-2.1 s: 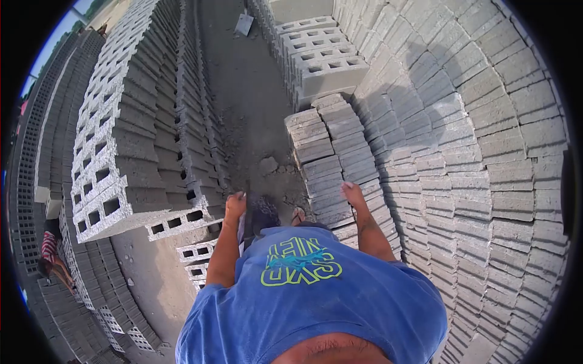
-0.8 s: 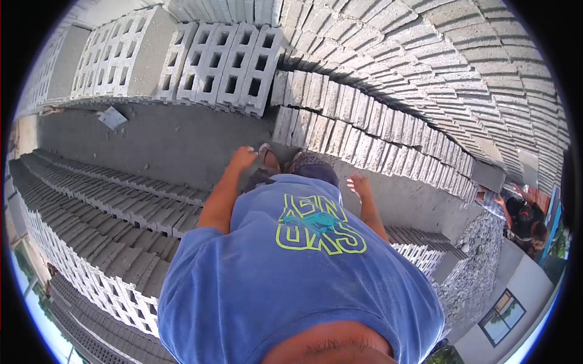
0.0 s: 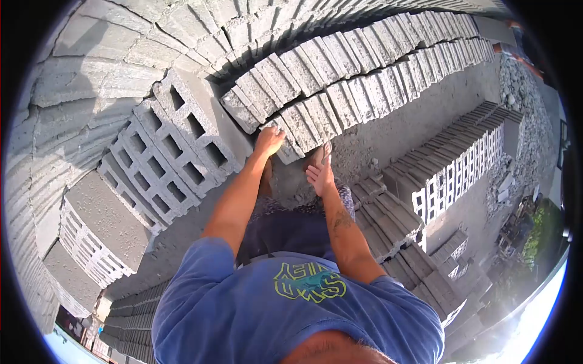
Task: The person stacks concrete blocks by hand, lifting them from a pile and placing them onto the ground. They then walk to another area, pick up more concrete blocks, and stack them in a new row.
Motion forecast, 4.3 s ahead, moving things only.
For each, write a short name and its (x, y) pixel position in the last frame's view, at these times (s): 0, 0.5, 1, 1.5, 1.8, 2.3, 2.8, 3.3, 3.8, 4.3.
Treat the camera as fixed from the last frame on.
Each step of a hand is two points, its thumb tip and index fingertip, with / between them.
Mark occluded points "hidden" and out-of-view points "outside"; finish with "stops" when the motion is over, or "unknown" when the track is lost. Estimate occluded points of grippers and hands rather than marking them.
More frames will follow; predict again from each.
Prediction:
gray hollow concrete block: (284, 144) (286, 142) (292, 168) (291, 251) (213, 311) (157, 224) (178, 216) (140, 222) (116, 208) (151, 138)
left hand: (286, 132)/(277, 130) (288, 120)/(274, 122) (286, 152)/(285, 144) (296, 255)/(283, 226) (238, 346)/(205, 339) (210, 293)/(189, 273) (155, 229)/(146, 219) (110, 242)/(106, 237) (93, 218)/(89, 211) (97, 212)/(86, 199)
right hand: (330, 154)/(316, 164) (316, 151)/(301, 143) (312, 176)/(304, 171) (326, 270)/(316, 257) (284, 298)/(268, 285) (223, 237)/(209, 226) (210, 229)/(208, 215) (189, 226)/(179, 219) (162, 215)/(154, 207) (224, 238)/(221, 229)

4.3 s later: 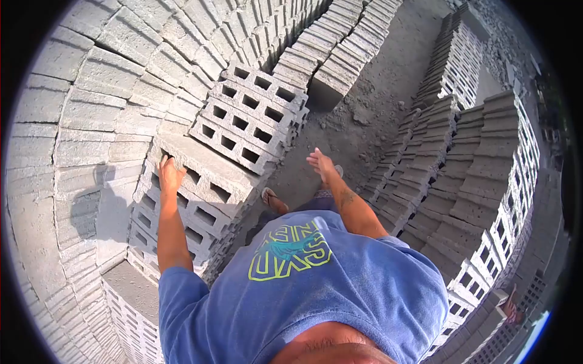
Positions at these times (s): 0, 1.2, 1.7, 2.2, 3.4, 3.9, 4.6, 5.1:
gray hollow concrete block: (330, 86) (330, 87) (356, 90) (383, 98) (278, 112) (221, 146) (212, 145) (211, 149)
left hand: (183, 169)/(171, 158) (322, 85)/(322, 93) (329, 68)/(324, 76) (374, 88)/(357, 88) (256, 105)/(252, 101) (195, 136)/(193, 136) (193, 140)/(190, 138) (194, 139)/(187, 129)
right hand: (316, 149)/(310, 155) (359, 80)/(352, 90) (368, 86)/(375, 96) (413, 101)/(403, 105) (320, 126)/(298, 128) (278, 149)/(262, 160) (241, 166)/(240, 145) (241, 157)/(238, 139)

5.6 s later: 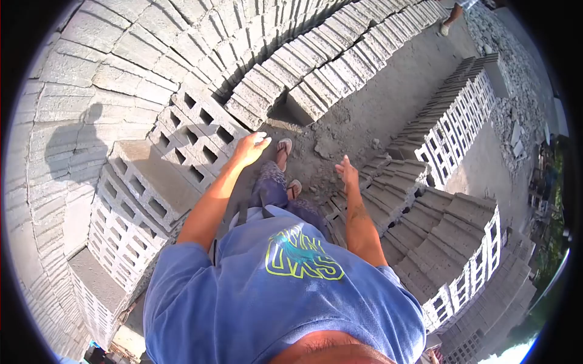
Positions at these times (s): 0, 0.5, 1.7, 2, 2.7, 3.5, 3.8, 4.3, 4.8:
gray hollow concrete block: (301, 106) (309, 106) (300, 151) (279, 163) (128, 294) (102, 281) (98, 269) (93, 274) (93, 273)
left hand: (270, 140)/(264, 134) (302, 89)/(292, 85) (312, 154)/(311, 136) (255, 264)/(256, 241) (165, 363)/(147, 357) (117, 318)/(104, 312) (113, 309)/(100, 303) (112, 307)/(100, 303) (105, 293)/(99, 290)
right hand: (345, 156)/(341, 161) (336, 116)/(328, 127) (330, 156)/(309, 167) (279, 176)/(272, 167) (108, 290)/(109, 290) (99, 288)/(94, 274) (92, 279)/(88, 267) (106, 295)/(103, 288) (243, 241)/(247, 240)

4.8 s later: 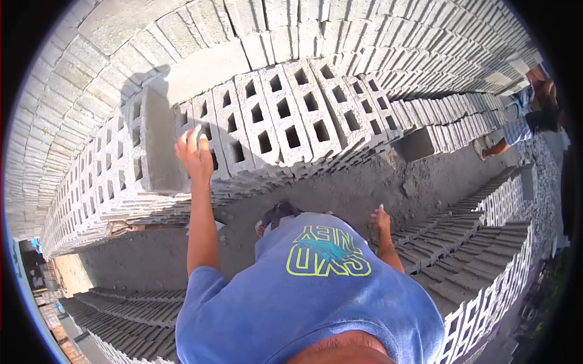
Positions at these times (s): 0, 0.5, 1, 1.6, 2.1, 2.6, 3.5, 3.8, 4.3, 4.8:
gray hollow concrete block: (401, 116) (401, 116) (401, 116) (380, 125) (423, 157) (435, 96) (168, 152) (171, 165) (168, 130) (161, 128)
left hand: (204, 137)/(198, 127) (308, 113)/(294, 105) (408, 102)/(401, 102) (393, 115)/(379, 117) (425, 143)/(419, 137) (458, 136)/(463, 116) (177, 196)/(166, 169) (179, 210)/(168, 190) (170, 163)/(162, 141) (177, 165)/(166, 144)
right hand: (380, 203)/(373, 209) (425, 220)/(412, 222) (444, 143)/(433, 149) (400, 141)/(392, 148) (446, 164)/(434, 164) (435, 130)/(422, 130) (196, 162)/(203, 168) (175, 152)/(178, 133) (172, 106)/(174, 93) (285, 157)/(279, 163)

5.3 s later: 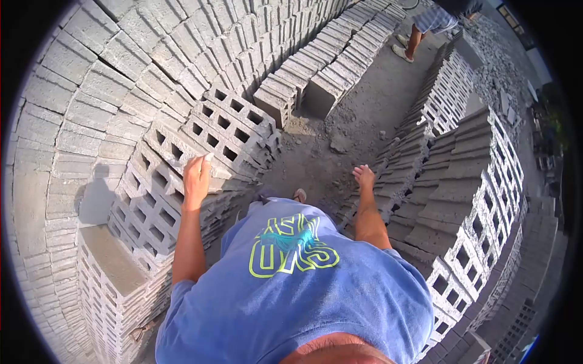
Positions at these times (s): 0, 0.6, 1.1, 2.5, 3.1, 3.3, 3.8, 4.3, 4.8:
gray hollow concrete block: (272, 106) (272, 106) (272, 106) (215, 107) (115, 255) (114, 261) (128, 265) (111, 239) (113, 245)
left hand: (206, 161)/(208, 152) (276, 79)/(275, 82) (266, 79)/(260, 84) (243, 160)/(214, 123) (132, 289)/(111, 279) (130, 294)/(113, 286) (144, 303)/(128, 296) (124, 281)/(109, 273) (129, 276)/(114, 270)
right hand: (365, 163)/(359, 164) (360, 190)/(354, 200) (298, 101)/(297, 110) (266, 142)/(247, 151) (150, 261)/(149, 270) (146, 269)/(148, 276) (120, 262)/(119, 251) (100, 240)/(100, 231) (208, 167)/(209, 167)

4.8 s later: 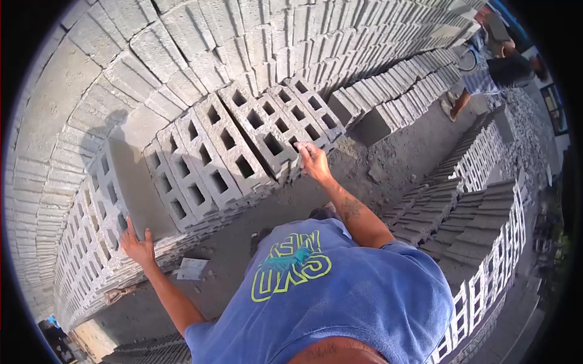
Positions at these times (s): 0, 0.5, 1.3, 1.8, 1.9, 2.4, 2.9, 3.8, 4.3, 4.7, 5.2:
gray hollow concrete block: (344, 106) (344, 106) (345, 107) (371, 116) (378, 124) (386, 99) (244, 150) (151, 224) (119, 188) (140, 187) (216, 140)
left hand: (147, 230)/(131, 217) (341, 97)/(331, 105) (350, 86)/(341, 91) (367, 109)/(358, 108) (373, 119)/(364, 116) (403, 120)/(395, 98) (313, 193)/(282, 158) (189, 272)/(172, 255) (159, 220)/(142, 204) (163, 219)/(146, 201) (277, 90)/(275, 86)
right hand: (299, 147)/(296, 148) (409, 199)/(404, 204) (362, 128)/(354, 126) (387, 122)/(378, 127) (396, 132)/(386, 134) (399, 140)/(385, 136) (291, 170)/(271, 178) (205, 268)/(183, 243) (169, 220)/(158, 191) (239, 215)/(232, 182) (414, 175)/(404, 181)

